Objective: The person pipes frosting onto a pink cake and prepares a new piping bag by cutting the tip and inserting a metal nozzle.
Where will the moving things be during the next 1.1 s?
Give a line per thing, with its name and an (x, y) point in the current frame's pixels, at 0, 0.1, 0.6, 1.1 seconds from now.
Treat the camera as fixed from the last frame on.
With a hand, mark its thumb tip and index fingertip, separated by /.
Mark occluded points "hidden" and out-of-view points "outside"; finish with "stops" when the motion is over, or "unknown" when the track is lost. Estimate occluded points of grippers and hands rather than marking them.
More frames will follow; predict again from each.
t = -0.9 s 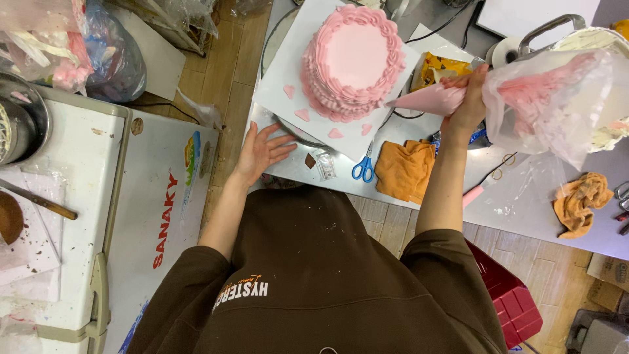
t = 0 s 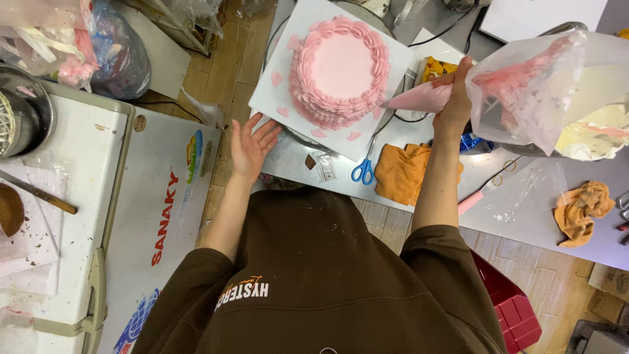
pink frosted cake on white board and turntable: (340, 73) (338, 71) (332, 65) (332, 56)
piping bag of pink frosting: (488, 92) (488, 89) (477, 79) (475, 74)
left hand: (232, 122)/(261, 114) (233, 123)/(262, 115) (229, 130)/(260, 123) (228, 133)/(259, 126)
right hand: (466, 66)/(453, 73) (464, 64)/(453, 70) (456, 58)/(451, 57) (455, 57)/(450, 53)

